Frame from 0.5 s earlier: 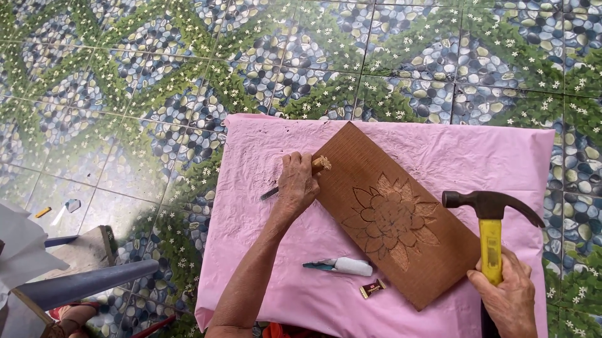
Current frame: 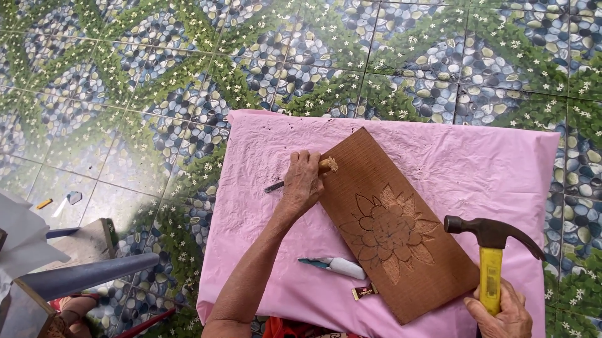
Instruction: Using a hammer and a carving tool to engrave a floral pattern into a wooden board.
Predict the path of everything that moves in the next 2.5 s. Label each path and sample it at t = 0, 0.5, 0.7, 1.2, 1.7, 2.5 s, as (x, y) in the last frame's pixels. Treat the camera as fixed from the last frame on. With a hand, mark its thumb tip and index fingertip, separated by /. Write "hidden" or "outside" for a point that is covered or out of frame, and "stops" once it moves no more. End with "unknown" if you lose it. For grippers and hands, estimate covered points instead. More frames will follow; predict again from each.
claw hammer with yellow handle: (490, 267) (485, 263) (456, 254) (453, 250) (451, 250) (463, 255)
wooden-handled carving chisel: (301, 176) (310, 167) (331, 181) (349, 195) (341, 194) (323, 194)
left hand: (320, 176)/(319, 161) (329, 165)/(330, 162) (339, 178)/(342, 173) (363, 195)/(364, 193) (349, 193)/(352, 191) (333, 189)/(329, 193)
right hand: (468, 302)/(478, 295) (458, 289)/(467, 287) (442, 280)/(444, 279) (441, 274)/(439, 274) (439, 272)/(436, 274) (447, 274)/(444, 274)

